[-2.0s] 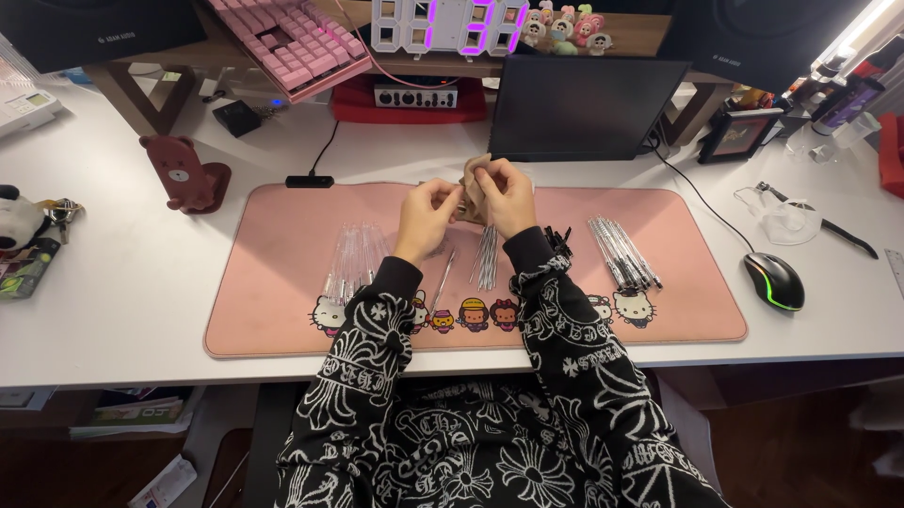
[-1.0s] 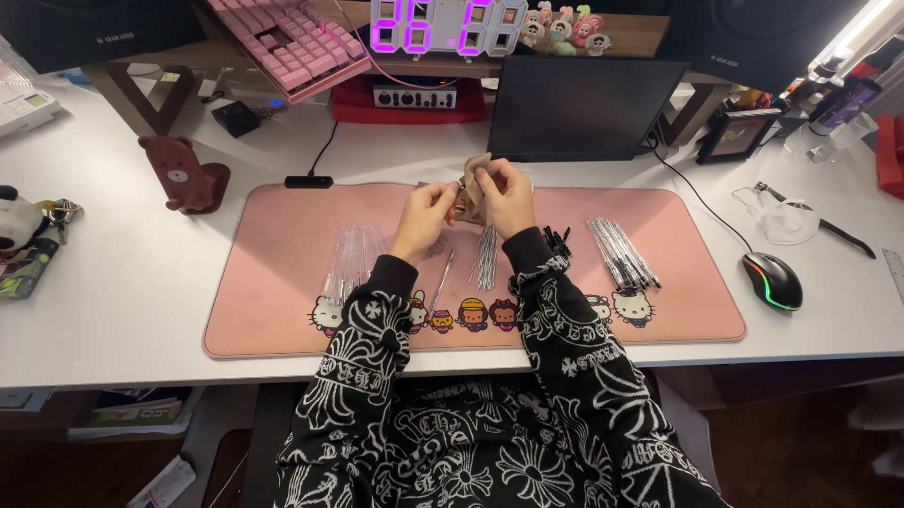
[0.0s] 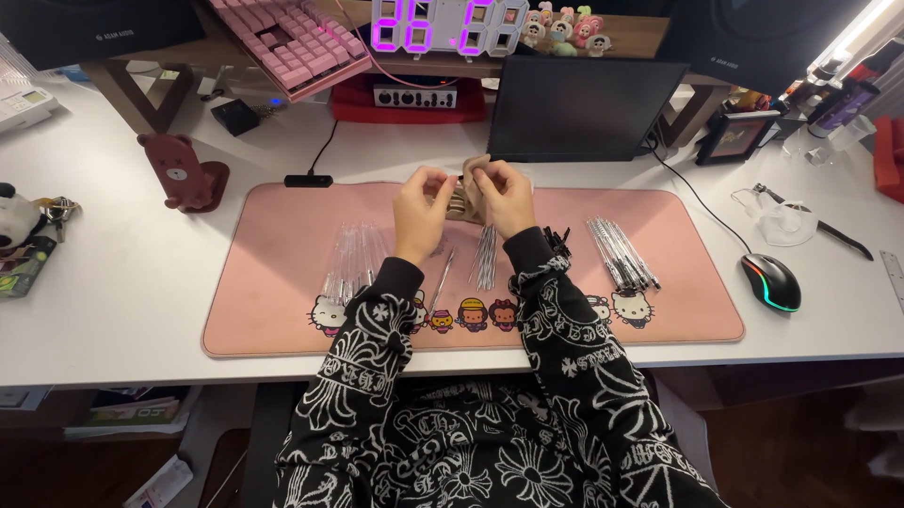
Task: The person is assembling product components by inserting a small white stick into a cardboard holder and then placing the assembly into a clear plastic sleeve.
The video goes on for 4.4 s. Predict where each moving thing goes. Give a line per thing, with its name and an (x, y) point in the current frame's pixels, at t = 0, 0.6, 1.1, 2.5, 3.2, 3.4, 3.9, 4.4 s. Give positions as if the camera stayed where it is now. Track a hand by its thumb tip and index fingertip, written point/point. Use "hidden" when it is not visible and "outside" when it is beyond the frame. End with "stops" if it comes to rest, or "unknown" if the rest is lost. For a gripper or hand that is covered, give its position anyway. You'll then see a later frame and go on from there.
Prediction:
small black pen plunger: (455, 178) (444, 173) (437, 171) (465, 184) (464, 184) (462, 180) (450, 174) (453, 178)
left hand: (456, 178)/(448, 181) (455, 179)/(455, 171) (439, 173)/(441, 168) (470, 193)/(466, 188) (465, 189)/(460, 184) (461, 186)/(457, 181) (455, 177)/(451, 167) (458, 180)/(458, 179)

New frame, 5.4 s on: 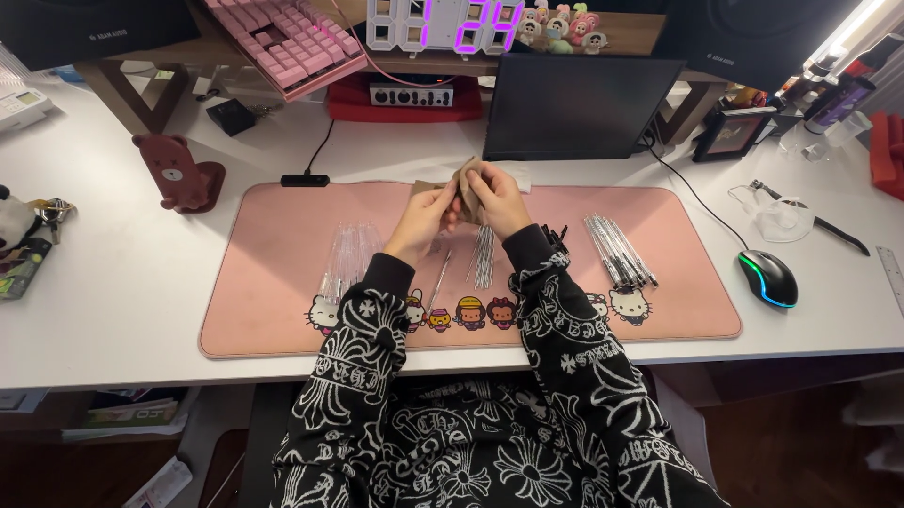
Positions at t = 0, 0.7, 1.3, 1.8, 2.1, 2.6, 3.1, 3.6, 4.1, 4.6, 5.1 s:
brown paper napkin: (468, 195) (466, 194) (466, 191) (445, 198) stops
small black pen plunger: hidden (455, 184) (439, 160) (463, 178) (466, 184) (480, 173) (483, 171) (501, 159) (497, 162) (494, 165) (489, 170)
clear pen barrel with refill: (441, 278) (441, 278) (441, 278) (441, 278) (441, 278) (449, 259) (455, 254) (459, 213) (460, 214) stops
left hand: (457, 181)/(463, 208) (462, 188)/(457, 193) (442, 171)/(438, 183) (467, 188)/(462, 193) (474, 196)/(462, 199) (454, 267)/(440, 259) (452, 260)/(438, 261) (465, 206)/(462, 208) (464, 213)/(462, 214) stops
right hand: (465, 172)/(459, 177) (466, 171)/(464, 174) (483, 164)/(483, 158) (472, 167)/(464, 165) (470, 168)/(464, 160) (491, 158)/(488, 149) (495, 157)/(493, 145) (519, 148)/(517, 136) (511, 151)/(509, 137) (504, 152)/(503, 139) (499, 155)/(497, 142)

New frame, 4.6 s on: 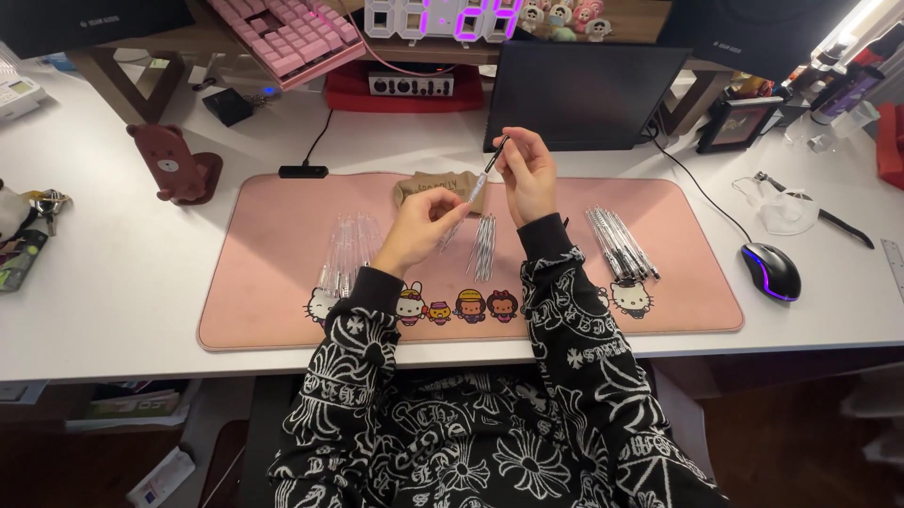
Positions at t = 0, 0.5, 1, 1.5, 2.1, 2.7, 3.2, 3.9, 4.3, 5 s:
small black pen plunger: (496, 155) (490, 161) (476, 168) (472, 168) (469, 169) (469, 155) (463, 155) (465, 158) (483, 145) (476, 157)
clear pen barrel with refill: (462, 210) (462, 211) (458, 209) (456, 209) (457, 208) (458, 201) (457, 198) (457, 199) (465, 185) (444, 171)
left hand: (469, 207)/(466, 209) (470, 207)/(467, 209) (466, 201)/(464, 203) (464, 198)/(461, 200) (463, 198)/(461, 201) (459, 190)/(466, 197) (462, 194)/(466, 197) (464, 194)/(465, 197) (438, 176)/(459, 185) (441, 180)/(438, 166)
right hand: (507, 142)/(505, 129) (501, 145)/(499, 131) (481, 156)/(481, 143) (478, 156)/(474, 146) (476, 157)/(470, 150) (470, 163)/(471, 135) (459, 174)/(466, 136) (458, 174)/(464, 143) (475, 161)/(487, 126) (487, 149)/(487, 142)

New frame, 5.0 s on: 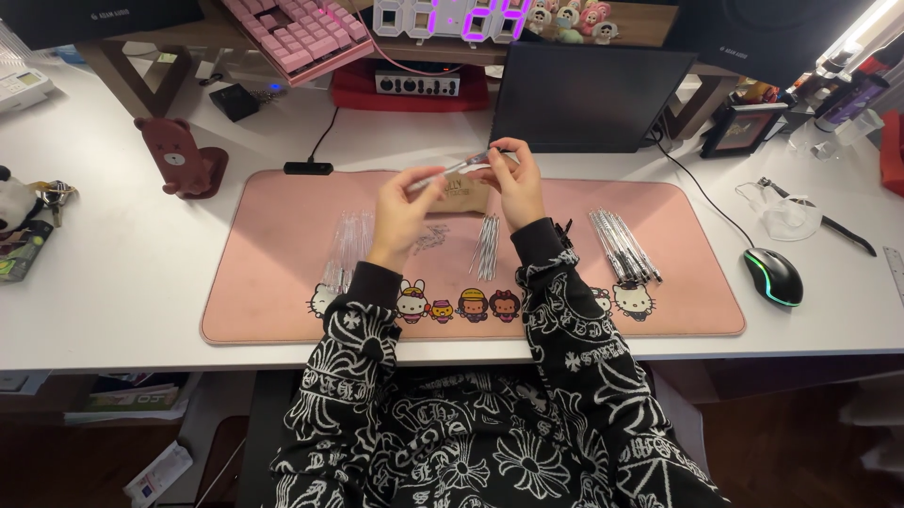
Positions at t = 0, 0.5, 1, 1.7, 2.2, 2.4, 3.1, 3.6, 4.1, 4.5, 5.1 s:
small black pen plunger: (482, 157) (455, 183) (470, 200) (473, 191) (459, 209) (428, 246) (430, 168) (402, 141) (442, 163) (456, 170) (470, 168)
clear pen barrel with refill: (449, 171) (422, 169) (443, 181) (439, 175) (433, 181) (446, 211) (463, 160) (426, 175) (458, 205) stops
left hand: (446, 179)/(443, 165) (404, 157)/(416, 155) (431, 166)/(445, 167) (424, 162)/(435, 161) (419, 163)/(435, 167) (452, 182)/(464, 195) (412, 159)/(442, 155) (416, 163)/(426, 155) (453, 187)/(441, 143) (460, 192)/(457, 148) (459, 195)/(460, 165)
right hand: (492, 150)/(493, 143) (462, 188)/(459, 178) (486, 209)/(445, 182) (495, 176)/(454, 179) (492, 172)/(450, 151) (475, 168)/(451, 159) (510, 145)/(496, 144) (461, 177)/(444, 178) (474, 165)/(457, 166) (454, 184)/(443, 178) (458, 184)/(455, 192)

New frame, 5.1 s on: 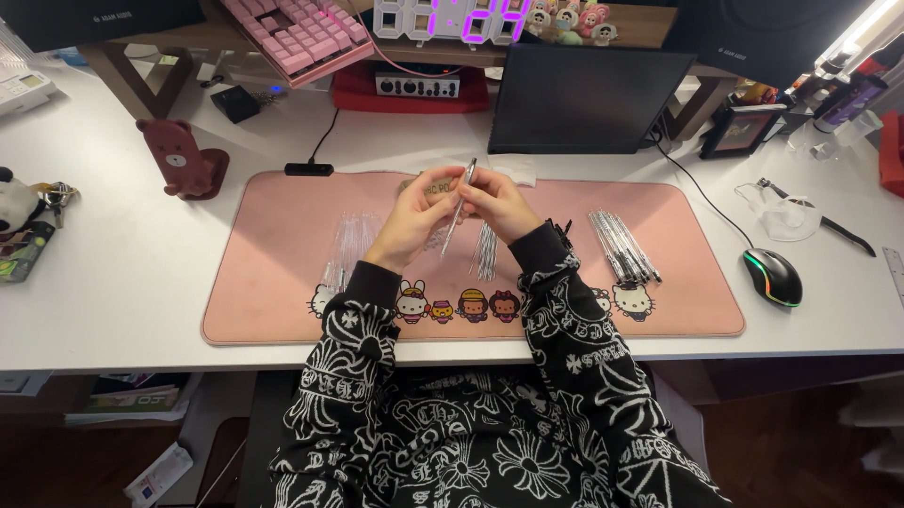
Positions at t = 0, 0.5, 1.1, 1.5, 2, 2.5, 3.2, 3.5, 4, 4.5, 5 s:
brown paper napkin: (442, 189) (442, 189) (442, 189) (442, 189) (442, 189) (442, 189) (417, 188) (433, 188) (440, 183) (480, 176) (478, 170)
small black pen plunger: (470, 169) (513, 151) hidden hidden hidden hidden hidden hidden hidden hidden hidden
clear pen barrel with refill: (458, 210) (476, 168) hidden hidden hidden hidden hidden hidden hidden hidden hidden
clear empty pen barrel: hidden hidden hidden hidden hidden hidden hidden hidden hidden (331, 171) (457, 157)
left hand: (459, 196)/(460, 166) (434, 174)/(453, 174) (470, 205)/(474, 193) (467, 204)/(469, 197) (442, 181)/(459, 185) (337, 197)/(333, 188) (326, 250)/(315, 257) (329, 255)/(319, 260) (332, 254)/(318, 257) (337, 195)/(332, 197) (449, 179)/(448, 175)
right hand: (458, 185)/(455, 192) (492, 156)/(490, 157) (532, 237)/(535, 233) (599, 263)/(610, 259) (588, 248)/(621, 217) (597, 248)/(622, 217) (433, 212)/(434, 190) (409, 205)/(416, 194) (443, 183)/(445, 177) (473, 160)/(471, 158) (460, 162)/(461, 159)

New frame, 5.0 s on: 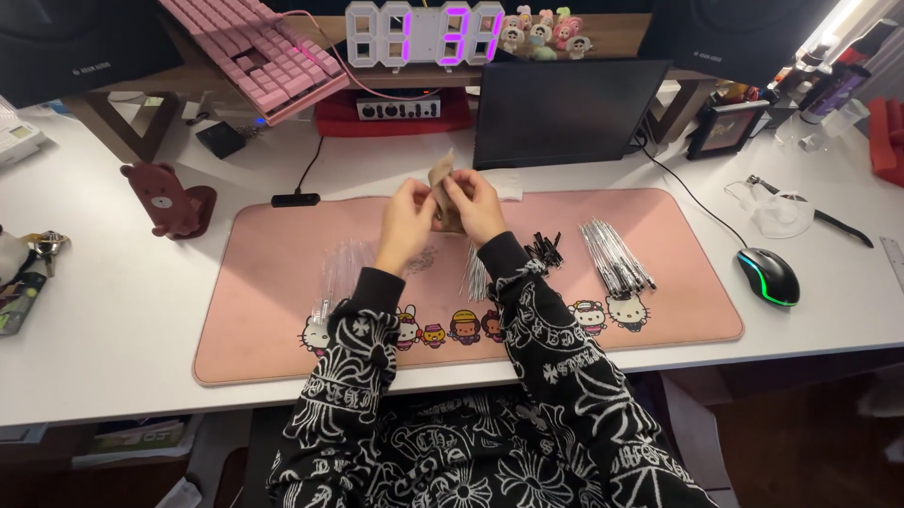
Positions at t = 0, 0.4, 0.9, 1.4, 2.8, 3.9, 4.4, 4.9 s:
clear empty pen barrel: (441, 175) (447, 194) (448, 177) (444, 179) (453, 206) stops
left hand: (434, 197)/(433, 193) (441, 218)/(432, 210) (436, 214)/(432, 212) (437, 214)/(432, 214) (454, 219)/(443, 224) (453, 222)/(442, 225) (448, 216)/(437, 223) (443, 210)/(444, 210)
right hand: (444, 179)/(445, 176) (454, 176)/(452, 172) (440, 183)/(434, 178) (440, 185)/(434, 178) (473, 169)/(464, 166) (486, 163)/(479, 154) stops

